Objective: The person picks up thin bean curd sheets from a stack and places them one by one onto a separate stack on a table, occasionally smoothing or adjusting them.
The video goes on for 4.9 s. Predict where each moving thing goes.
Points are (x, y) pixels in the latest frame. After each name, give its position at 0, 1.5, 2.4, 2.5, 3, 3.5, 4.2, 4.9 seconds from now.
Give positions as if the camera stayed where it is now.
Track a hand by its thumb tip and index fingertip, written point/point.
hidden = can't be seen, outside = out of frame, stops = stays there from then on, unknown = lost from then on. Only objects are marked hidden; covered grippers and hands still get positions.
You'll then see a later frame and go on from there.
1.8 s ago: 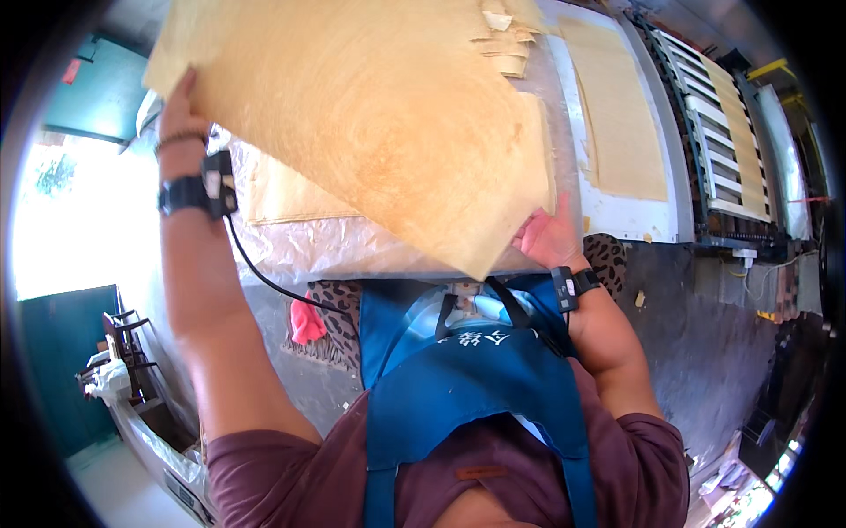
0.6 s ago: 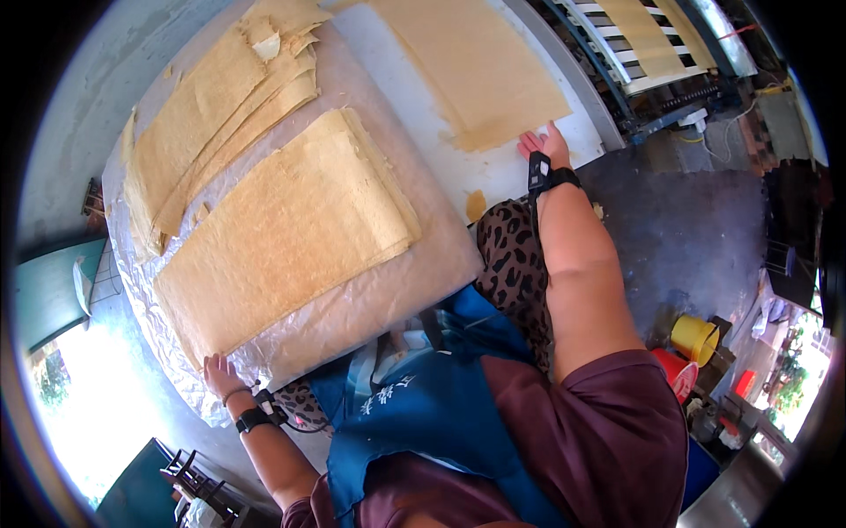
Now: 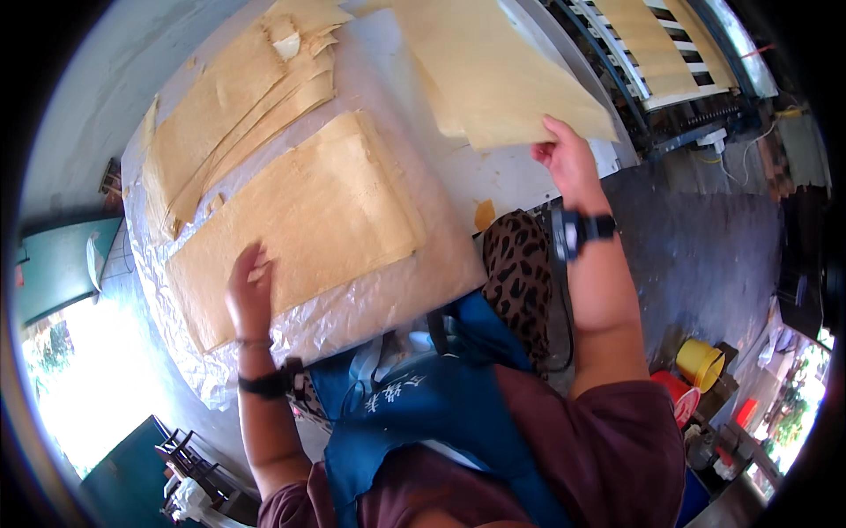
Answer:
bean curd sheet with small flakes: (489, 66) (253, 257) (251, 265) (246, 268) (220, 291) (218, 345) (202, 275) (256, 251)
left hand: (274, 262)/(256, 240) (213, 309)/(216, 306) (311, 289)/(321, 283) (324, 275)/(333, 270) (280, 296)/(275, 285) (187, 331)/(174, 323) (137, 306)/(141, 297) (232, 309)/(237, 309)
right hand: (549, 120)/(540, 120) (368, 212)/(365, 187) (335, 192)/(347, 190) (325, 191)/(336, 187) (306, 238)/(301, 220) (308, 288)/(298, 271) (403, 185)/(349, 205) (381, 140)/(379, 104)

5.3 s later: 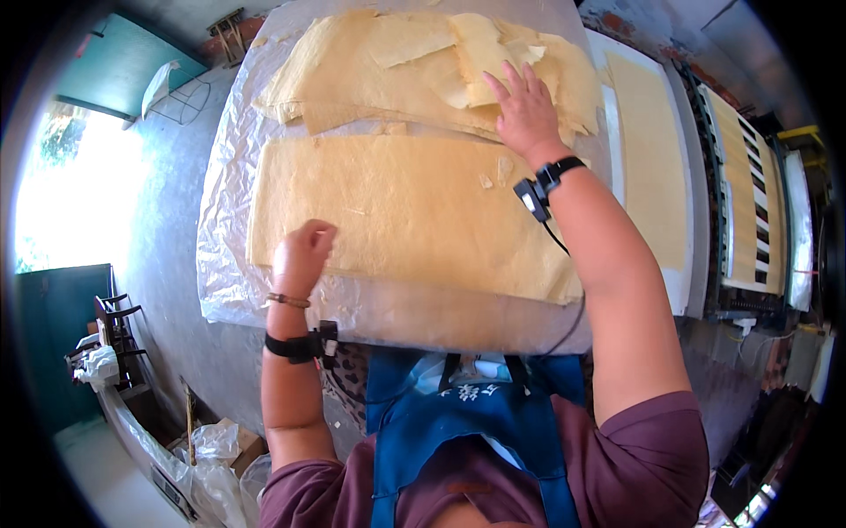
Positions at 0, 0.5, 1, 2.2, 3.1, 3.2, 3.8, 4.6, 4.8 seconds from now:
wide torn bean curd strip: (478, 55) (496, 80) (497, 169) (478, 194) (469, 214) stops
thin torn bean curd strip: (412, 42) (412, 42) (396, 159) (372, 199) stops
curled bean curd strip: hidden hidden (495, 76) (495, 76) (338, 193) (348, 189) (346, 183) (363, 209) hidden
rough-edged bean curd sheet: hidden hidden (403, 79) (403, 79) (403, 79) (403, 79) (403, 79) (381, 65) (369, 42)
left hand: (330, 231)/(328, 231) (389, 160)/(404, 156) (400, 184)/(389, 175) (378, 105)/(357, 91) (312, 234)/(307, 229) (308, 227)/(302, 206) (340, 194)/(340, 190) (371, 134)/(372, 134) (325, 98)/(349, 101)
right hand: (508, 105)/(491, 72) (550, 123)/(522, 97) (570, 270)/(545, 262) (542, 243)/(535, 234) (537, 238)/(527, 227) (524, 238)/(516, 226) (495, 84)/(502, 100) (478, 52)/(483, 65) outside/(466, 8)

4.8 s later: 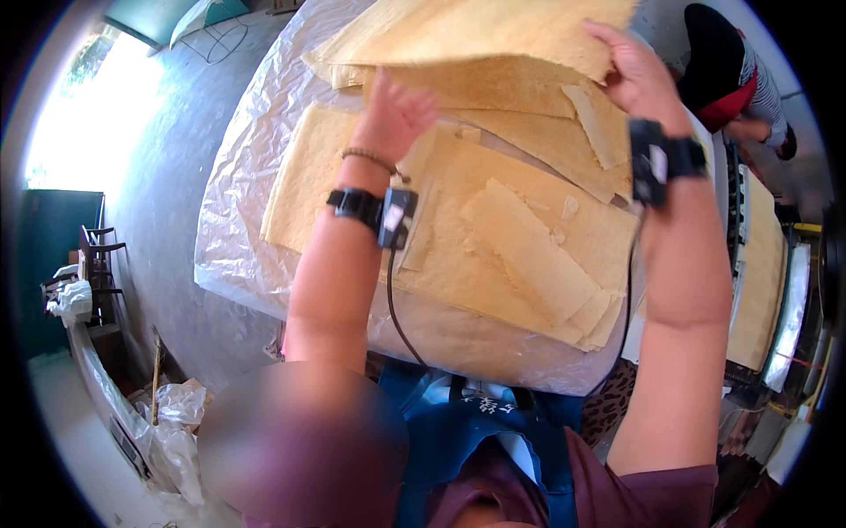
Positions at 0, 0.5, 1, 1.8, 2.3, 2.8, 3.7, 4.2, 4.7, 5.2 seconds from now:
rough-edged bean curd sheet: (469, 29) (462, 213) (481, 223) (514, 227) (514, 227) (514, 227) hidden hidden hidden hidden
smooth bean curd sheet: hidden (681, 224) (681, 224) (653, 239) (657, 237) (713, 326) (464, 206) (476, 226) (557, 298) (396, 112)
left hand: (392, 74)/(412, 84) (314, 211)/(306, 202) (347, 239)/(339, 252) (365, 233)/(357, 242) (472, 257)/(466, 256) (730, 363)/(764, 339) (268, 179)/(270, 177) (287, 205)/(255, 201) (607, 290)/(610, 249) (201, 67)/(193, 49)
right hand: (586, 24)/(577, 30) (605, 289)/(600, 281) (575, 283)/(591, 279) (652, 304)/(641, 306) (655, 299)/(648, 301) (751, 387)/(751, 371) (633, 260)/(634, 246) (626, 270)/(639, 270) (649, 336)/(624, 316) (588, 313)/(539, 306)

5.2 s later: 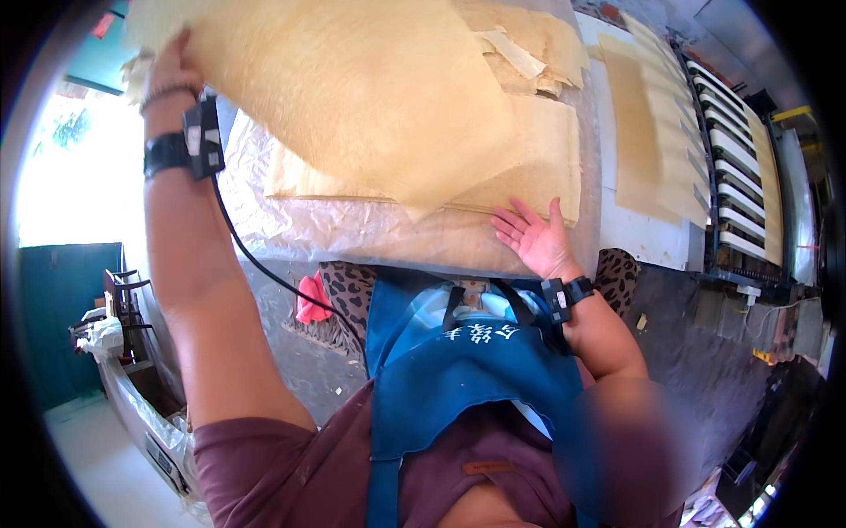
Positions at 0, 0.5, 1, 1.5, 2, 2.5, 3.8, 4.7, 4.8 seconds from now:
smooth bean curd sheet: (357, 86) (417, 150) (433, 148) (519, 146) stops
torn bean curd half sheet: (402, 38) (402, 38) (402, 38) (402, 38) (392, 43) (345, 71) (351, 142) (332, 140) (332, 140)
narrow pale bean curd strip: (513, 53) (513, 53) (513, 53) (513, 53) (513, 53) (426, 58) (427, 170) (416, 143) (416, 143)
left hand: (208, 76)/(200, 68) (275, 183)/(278, 184) (293, 181)/(298, 195) (393, 77)/(379, 53) (384, 66)/(388, 50) (329, 97)/(334, 83) (345, 184)/(358, 162) (334, 192)/(342, 162) (334, 194)/(342, 163)
right hand: (554, 198)/(507, 203) (529, 205)/(514, 215) (549, 213)/(539, 225) (573, 182)/(558, 194) (563, 176)/(549, 187) (516, 158)/(490, 166) (442, 151)/(433, 126) (650, 216)/(643, 221) (658, 216)/(647, 216)

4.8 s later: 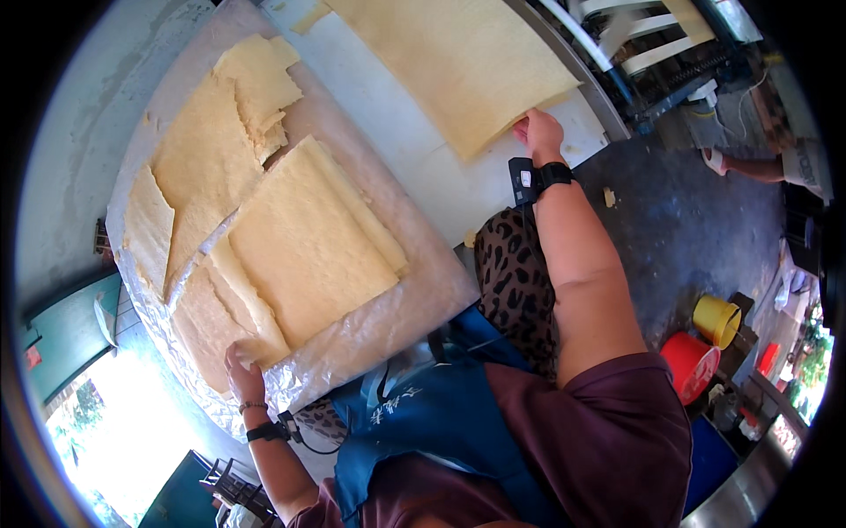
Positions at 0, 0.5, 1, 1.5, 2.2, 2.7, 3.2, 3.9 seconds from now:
smooth bean curd sheet: (456, 66) (427, 60) (323, 315) (176, 248) (271, 266) (258, 279) (255, 277) (221, 318)
left hand: (252, 366)/(234, 343) (244, 352)/(228, 327) (338, 309)/(309, 269) (202, 315)/(185, 283) (247, 332)/(248, 327) (224, 366)/(234, 365) (218, 364)/(220, 367) (226, 399)/(199, 399)
right hand: (532, 103)/(521, 112) (526, 80)/(527, 79) (566, 6)/outside unknown

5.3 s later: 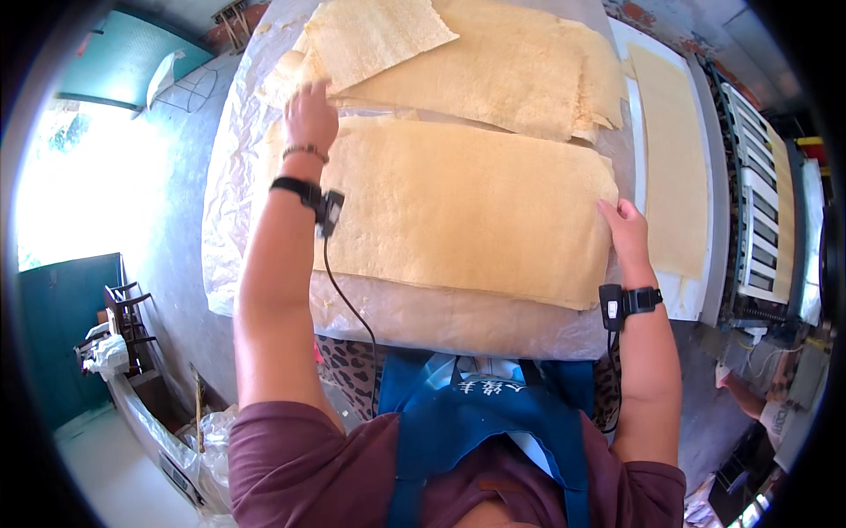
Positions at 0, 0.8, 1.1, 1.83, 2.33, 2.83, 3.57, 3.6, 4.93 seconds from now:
smooth bean curd sheet: (449, 211) (455, 209) (350, 191) (350, 191) (350, 191) (350, 191) hidden hidden hidden
squarish wrinkled bean curd piece: (377, 37) (393, 65) (536, 190) (528, 204) (528, 204) (528, 204) hidden hidden hidden
smooth bean curd sheet: (671, 158) (671, 158) (671, 158) (662, 184) (701, 217) (744, 271) (419, 197) (417, 197) (499, 173)
left hand: (324, 106)/(330, 84) (335, 61)/(350, 44) (445, 204)/(448, 208) (387, 227)/(382, 204) (566, 254)/(588, 211) (752, 253)/(737, 239) (248, 224)/(253, 222) (249, 223)/(254, 221) unknown
right hand: (597, 203)/(601, 205) (605, 209)/(610, 200) (636, 233)/(633, 225) (664, 236)/(652, 237) (711, 270)/(706, 258) (725, 334)/(717, 302) (592, 197)/(600, 183) (593, 195)/(602, 180) (586, 268)/(543, 264)

